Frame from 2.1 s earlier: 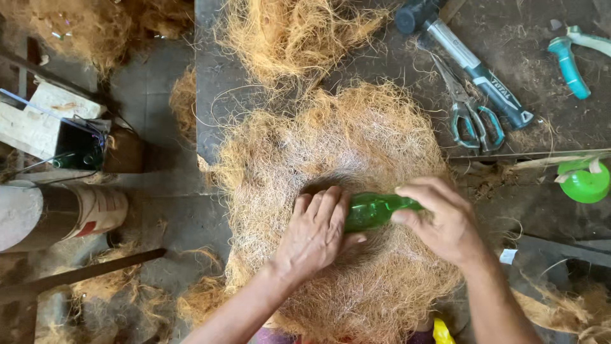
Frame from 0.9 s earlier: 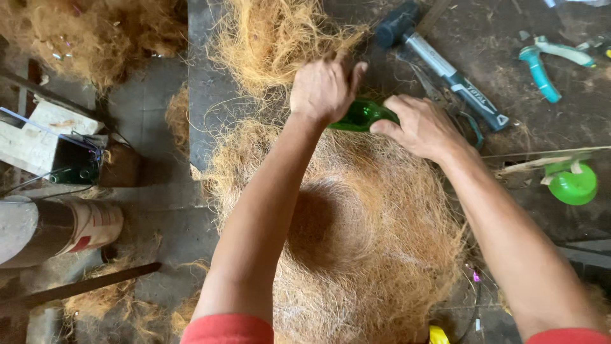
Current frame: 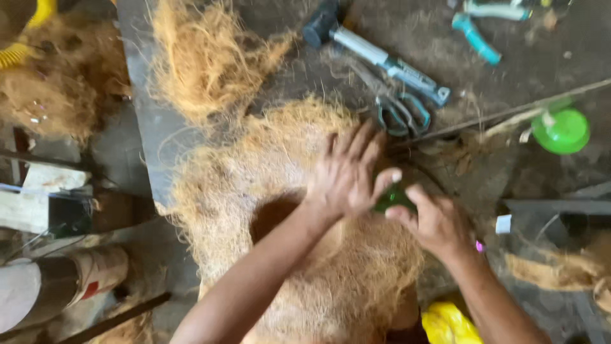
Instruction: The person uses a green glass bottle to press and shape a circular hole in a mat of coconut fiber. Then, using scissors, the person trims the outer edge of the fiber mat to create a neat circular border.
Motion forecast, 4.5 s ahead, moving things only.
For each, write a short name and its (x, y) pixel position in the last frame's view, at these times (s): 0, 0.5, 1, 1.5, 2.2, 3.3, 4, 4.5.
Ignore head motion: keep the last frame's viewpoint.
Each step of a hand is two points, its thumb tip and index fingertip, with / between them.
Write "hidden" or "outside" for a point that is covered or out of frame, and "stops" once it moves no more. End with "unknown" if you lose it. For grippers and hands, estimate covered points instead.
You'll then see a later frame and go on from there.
green glass bottle: (387, 198) (385, 160) (407, 111) (436, 211) (313, 232) (276, 235) (236, 183) (335, 189)
coconut fiber mat with round hollow: (296, 229) (300, 235) (297, 237) (294, 250) (295, 255) (298, 256) (295, 244) (285, 255)
left hand: (398, 174)/(383, 130) (417, 98)/(407, 76) (207, 256)/(185, 238) (210, 211)/(205, 180) (310, 279)/(289, 234) (270, 257)/(252, 224) (197, 131)/(176, 116) (248, 199)/(238, 165)
right hand: (389, 218)/(408, 196) (409, 141)/(419, 166) (397, 164)/(400, 157) (420, 258)/(422, 252) (349, 243)/(349, 215) (304, 215)/(310, 215) (248, 150)/(280, 160) (369, 203)/(367, 165)

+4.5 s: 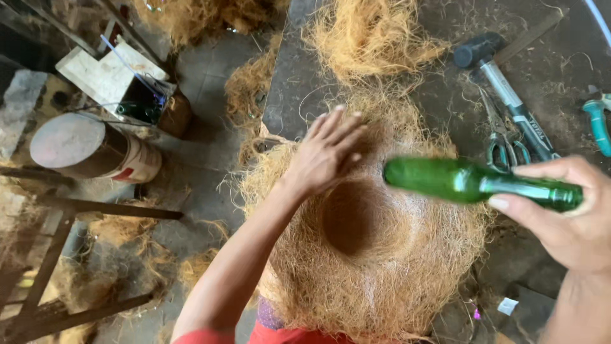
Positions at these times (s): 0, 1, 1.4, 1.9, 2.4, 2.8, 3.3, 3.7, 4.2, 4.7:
green glass bottle: (468, 182) (349, 177) (348, 186) (370, 174) (409, 204) (413, 233) (408, 251) (376, 264) (362, 254) (375, 243)
left hand: (363, 157)/(367, 125) (364, 145)/(373, 115) (363, 143)/(372, 116) (358, 142)/(369, 119) (363, 143)/(371, 117) (363, 142)/(372, 117) (363, 144)/(373, 118) (364, 145)/(374, 119) (364, 144)/(372, 119) (362, 169)/(367, 140)
right hand: (500, 205)/(517, 173) (352, 170)/(349, 157) (359, 181)/(347, 170) (389, 162)/(381, 149) (437, 197)/(434, 179) (447, 240)/(440, 215) (442, 285)/(435, 257) (393, 312)/(391, 285) (384, 289)/(378, 266) (367, 254)/(373, 236)

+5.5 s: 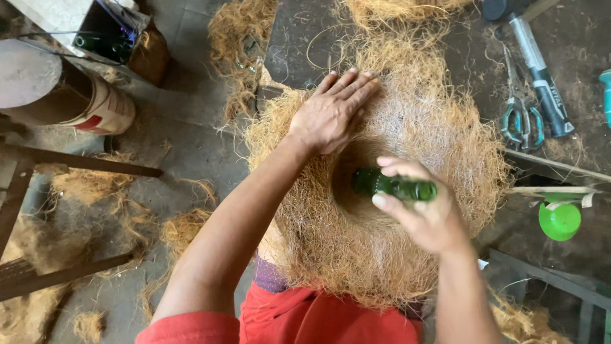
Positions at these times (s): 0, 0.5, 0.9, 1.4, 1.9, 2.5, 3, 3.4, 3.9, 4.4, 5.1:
green glass bottle: (390, 184) (360, 159) (370, 141) (419, 155) (438, 175) (423, 196) (369, 171) (415, 151) (383, 159) (399, 196) (433, 193)
left hand: (365, 111)/(379, 81) (352, 109)/(374, 80) (355, 115)/(372, 83) (348, 104)/(374, 83) (361, 106)/(375, 82) (360, 103)/(375, 81) (365, 110)/(376, 83) (362, 107)/(375, 82) (366, 112)/(375, 83) (360, 106)/(376, 84) (352, 104)/(376, 87)
right hand: (379, 198)/(385, 176) (348, 172)/(353, 149) (365, 148)/(369, 128) (423, 158)/(433, 142) (438, 180)/(447, 157) (425, 214)/(430, 189) (353, 178)/(359, 169) (414, 143)/(427, 135) (382, 166)/(390, 161) (402, 206)/(412, 197) (430, 197)/(448, 191)

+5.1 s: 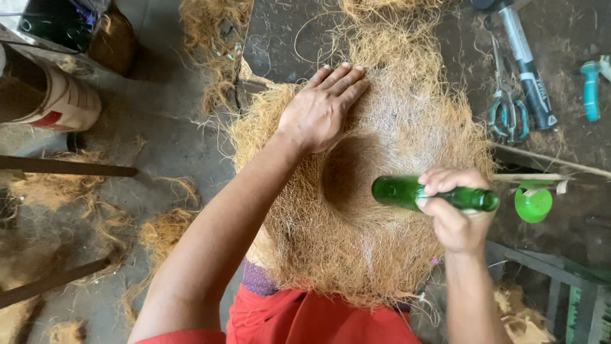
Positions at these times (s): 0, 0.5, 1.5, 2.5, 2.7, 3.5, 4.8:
green glass bottle: (426, 194) (391, 146) (406, 141) (384, 140) (421, 155) (398, 168) (373, 208)
left hand: (341, 101)/(365, 82) (348, 104)/(370, 84) (346, 99)/(369, 81) (361, 109)/(370, 77) (354, 102)/(368, 76) stops
right hand: (423, 197)/(441, 192) (379, 144)/(391, 139) (404, 141)/(423, 132) (383, 134)/(392, 128) (425, 148)/(434, 141) (400, 173)/(410, 168) (365, 218)/(373, 215)

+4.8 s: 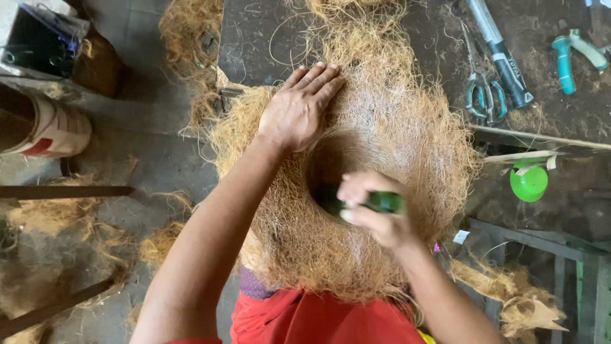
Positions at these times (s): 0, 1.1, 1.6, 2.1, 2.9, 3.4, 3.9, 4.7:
green glass bottle: (353, 201) (349, 230) (409, 205) (407, 186) (402, 155) (397, 146) (357, 129) (465, 151)
left hand: (330, 100)/(341, 75) (332, 103)/(344, 76) (330, 102)/(343, 77) (319, 102)/(343, 82) (330, 99)/(343, 71) (318, 100)/(333, 57) (324, 91)/(334, 65) (265, 135)/(229, 107)
right hand: (346, 212)/(354, 207) (338, 264)/(351, 266) (426, 220)/(439, 216) (411, 194)/(428, 196) (410, 156)/(423, 143) (405, 139)/(415, 132) (354, 138)/(364, 133) (497, 74)/(474, 71)

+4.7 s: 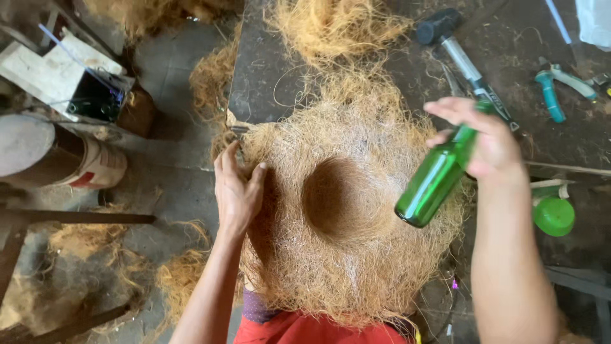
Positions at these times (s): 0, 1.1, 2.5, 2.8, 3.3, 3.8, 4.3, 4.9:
green glass bottle: (441, 175) (484, 200) (363, 168) (381, 173) (334, 171) (337, 154) (337, 167) (328, 244)
coconut fiber mat with round hollow: (347, 201) (340, 204) (335, 202) stops
left hand: (263, 164)/(234, 141) (345, 123)/(342, 87) stops
right hand: (460, 107)/(441, 105) (509, 200)/(500, 184) (380, 175)/(376, 154) (395, 181)/(400, 156) (348, 173)/(341, 155) (350, 155)/(347, 134) (349, 176)/(337, 155) (315, 280)/(313, 274)

